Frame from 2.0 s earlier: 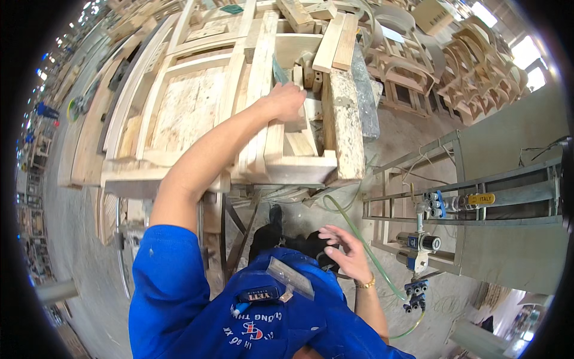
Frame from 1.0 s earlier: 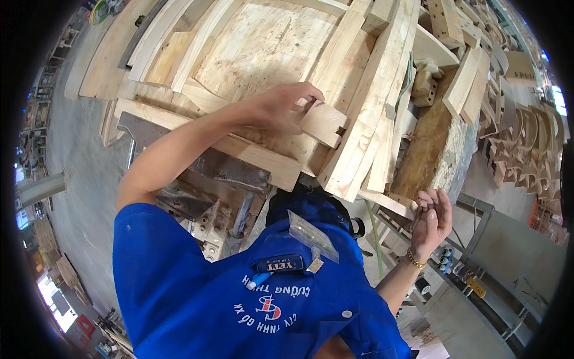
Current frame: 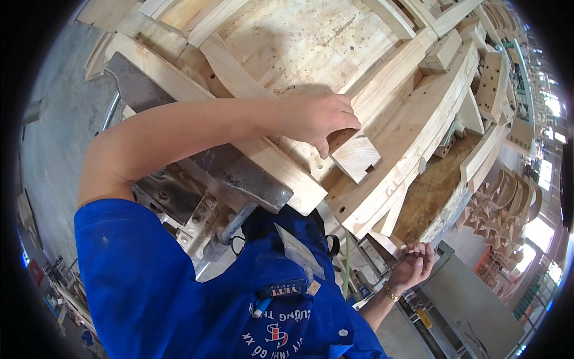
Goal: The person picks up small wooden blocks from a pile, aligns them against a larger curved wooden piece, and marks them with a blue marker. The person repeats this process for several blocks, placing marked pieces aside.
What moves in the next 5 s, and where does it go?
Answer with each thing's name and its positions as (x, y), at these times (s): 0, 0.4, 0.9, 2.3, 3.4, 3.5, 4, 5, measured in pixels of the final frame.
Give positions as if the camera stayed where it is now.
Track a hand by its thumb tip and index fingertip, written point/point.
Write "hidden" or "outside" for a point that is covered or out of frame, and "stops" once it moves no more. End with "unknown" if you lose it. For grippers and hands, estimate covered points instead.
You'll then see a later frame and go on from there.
notched wooden block: (355, 156) (351, 153) (348, 160) (324, 134) (353, 146) (356, 142) (353, 142) (362, 149)
small plain wooden block: (417, 165) (417, 165) (417, 165) (378, 191) hidden hidden hidden (425, 167)
left hand: (323, 154)/(356, 129) (317, 148)/(352, 125) (312, 149)/(350, 129) (299, 138)/(339, 112) (330, 149)/(363, 118) (333, 146)/(363, 110) (342, 108)/(332, 109) (355, 143)/(343, 135)
right hand: (420, 261)/(429, 243) (416, 261)/(425, 245) (411, 270)/(414, 256) (395, 212)/(401, 188) (374, 165)/(390, 134) (359, 156)/(375, 133) (358, 160)/(372, 130) (281, 321)/(255, 298)

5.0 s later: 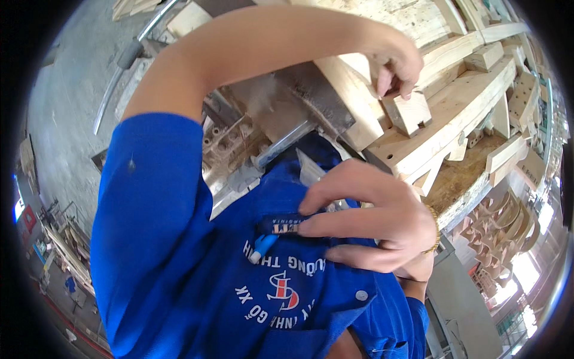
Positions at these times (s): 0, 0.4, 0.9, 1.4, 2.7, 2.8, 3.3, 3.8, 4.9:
notched wooden block: (408, 111) (406, 110) (416, 100) (413, 102) (407, 97) (406, 97) (410, 100) stops
blue and white marker pen: (263, 248) (276, 246) (286, 273) (457, 206) (383, 144) (382, 143) (379, 137) stops
left hand: (403, 103)/(391, 94) (382, 102)/(408, 86) (395, 92)/(415, 81) (392, 96)/(413, 81) (387, 84)/(406, 76) (386, 81)/(406, 75) (393, 92)/(406, 80) (388, 85)/(405, 77) (390, 91)/(409, 81)
right hand: (332, 260)/(311, 222) (313, 255)/(293, 236) (304, 269)/(295, 248) (499, 242)/(473, 230) (362, 152)/(383, 135) (365, 148)/(385, 133) (362, 143)/(379, 126) (364, 141)/(378, 124) (369, 140)/(381, 124)

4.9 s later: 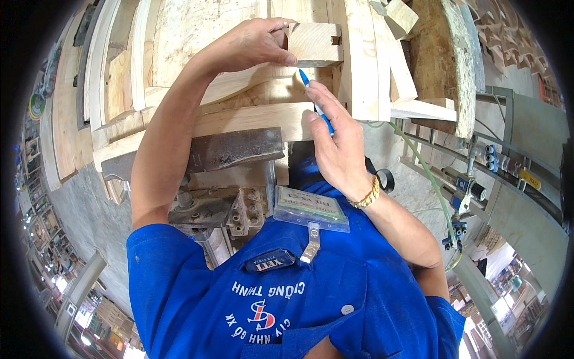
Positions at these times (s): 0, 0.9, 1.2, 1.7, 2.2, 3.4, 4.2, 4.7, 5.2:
notched wooden block: (316, 44) (316, 44) (316, 44) (315, 44) (315, 51) (315, 53) (321, 67) (320, 58) (321, 56)
blue and white marker pen: (317, 101) (317, 100) (317, 100) (322, 108) (324, 111) (354, 121) outside (323, 1) (320, 8)
left hand: (290, 60)/(295, 32) (293, 61)/(292, 33) (292, 62)/(292, 32) (287, 65)/(296, 24) (282, 69)/(296, 30) (288, 77)/(299, 31) (300, 77)/(294, 67) (305, 76)/(296, 58) (306, 78)/(297, 59)

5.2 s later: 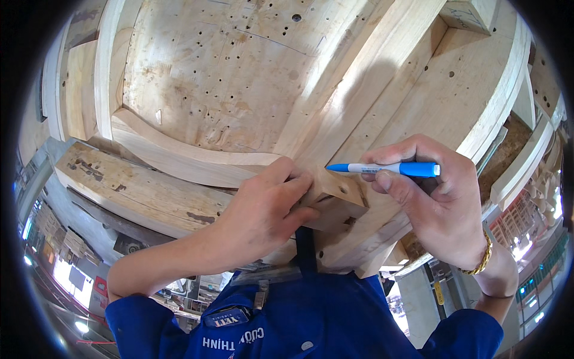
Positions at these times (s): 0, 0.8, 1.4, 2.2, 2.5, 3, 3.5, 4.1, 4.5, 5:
notched wooden block: (335, 200) (337, 201) (337, 200) (330, 200) (330, 195) (334, 167) (334, 174) (296, 137) (306, 101) (311, 178)
blue and white marker pen: (383, 169) (381, 171) (379, 172) (455, 211) (445, 305) (334, 310) (299, 221) (287, 211) (295, 211) (301, 215)
left hand: (307, 218)/(311, 180) (307, 218)/(313, 178) (306, 218)/(311, 180) (305, 211)/(303, 182) (310, 191)/(301, 175) (316, 166)/(303, 154) (326, 187)/(312, 150) (296, 155)/(290, 129) (290, 116)/(290, 100) (288, 185)/(300, 171)
right hand: (388, 176)/(380, 164) (379, 178)/(375, 164) (380, 181)/(374, 166) (470, 239)/(470, 210) (454, 337)/(462, 296) (342, 332)/(336, 296) (294, 217)/(304, 220) (280, 209)/(294, 213) (289, 215)/(303, 211) (296, 223)/(301, 212)

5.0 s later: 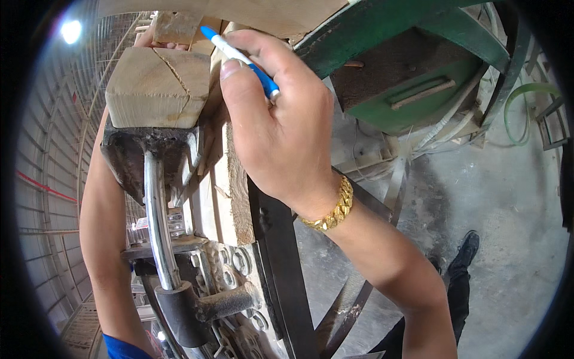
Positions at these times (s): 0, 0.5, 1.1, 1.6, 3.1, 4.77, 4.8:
notched wooden block: (177, 27) (172, 34) (172, 31) (170, 36) (170, 6) (211, 2) (207, 2)
blue and white marker pen: (240, 61) (216, 48) (216, 43) (216, 41) (410, 225) (462, 258) (465, 257)
left hand: (171, 44)/(179, 34) (170, 44)/(182, 37) (160, 43)/(176, 36) (150, 39)/(171, 33) (131, 22)/(182, 14) (186, 37)/(206, 4) (183, 39)/(206, 6)
right hand: (224, 71)/(234, 57) (219, 63)/(225, 69) (216, 63)/(220, 62) (220, 72)/(227, 54) (432, 242)/(425, 230) (477, 266)/(468, 258) (480, 267)/(472, 257)

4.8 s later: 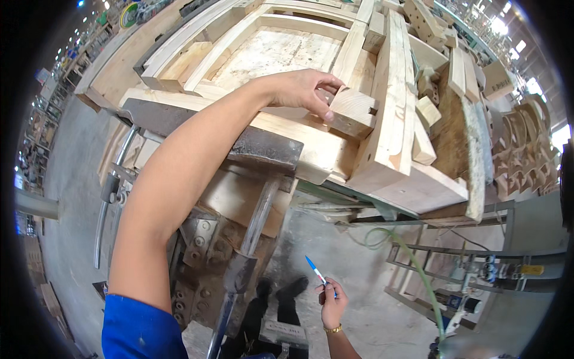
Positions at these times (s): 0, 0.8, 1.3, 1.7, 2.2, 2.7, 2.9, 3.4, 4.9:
notched wooden block: (352, 111) (352, 118) (349, 115) (350, 115) (353, 120) (350, 122) (350, 120) (346, 73) (346, 116)
blue and white marker pen: (321, 276) (490, 158) (502, 186) (504, 196) (495, 189) (485, 166) (479, 160) (476, 156) (474, 155)
left hand: (332, 120)/(343, 87) (324, 126)/(333, 104) (323, 128)/(338, 103) (329, 122)/(337, 104) (333, 120)/(334, 104) (329, 136)/(344, 96) (333, 134)/(344, 96) (328, 84)/(331, 65) (328, 127)/(344, 88)
right hand: (329, 284)/(324, 279) (495, 181)/(494, 172) (504, 202)/(502, 199) (507, 210)/(506, 210) (500, 206)/(497, 201) (493, 191)/(490, 178) (489, 183)/(485, 173) (486, 180)/(482, 171) (482, 181)/(480, 171)

